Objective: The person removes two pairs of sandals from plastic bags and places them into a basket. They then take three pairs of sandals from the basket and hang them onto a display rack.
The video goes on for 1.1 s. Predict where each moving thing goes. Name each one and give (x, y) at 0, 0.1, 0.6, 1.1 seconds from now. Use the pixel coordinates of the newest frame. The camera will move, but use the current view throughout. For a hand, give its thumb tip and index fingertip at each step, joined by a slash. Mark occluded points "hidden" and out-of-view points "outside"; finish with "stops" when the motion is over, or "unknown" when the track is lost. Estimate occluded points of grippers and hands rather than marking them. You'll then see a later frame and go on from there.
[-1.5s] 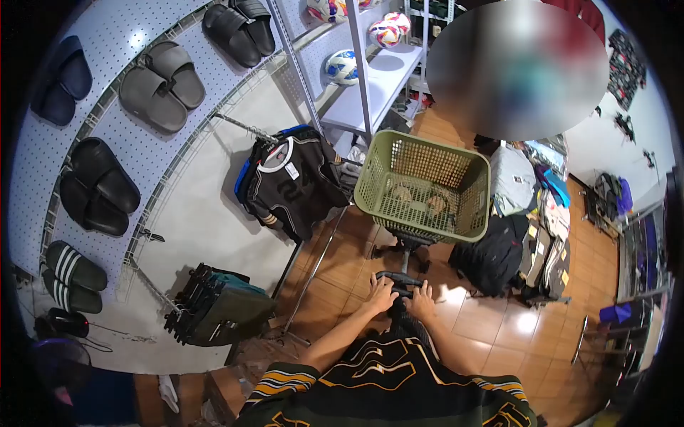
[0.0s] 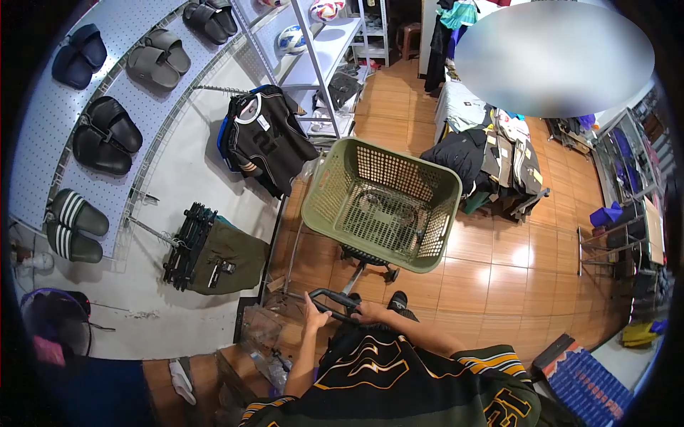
green basket cart with black handle: (379, 216) (381, 221) (392, 245) (421, 258)
left hand: (331, 312)/(303, 291) (323, 312)/(295, 294) (290, 290)/(278, 269) (308, 256)/(304, 239)
right hand: (351, 317)/(358, 312) (344, 320)/(349, 316) (322, 316)/(326, 307) (332, 308)/(338, 301)

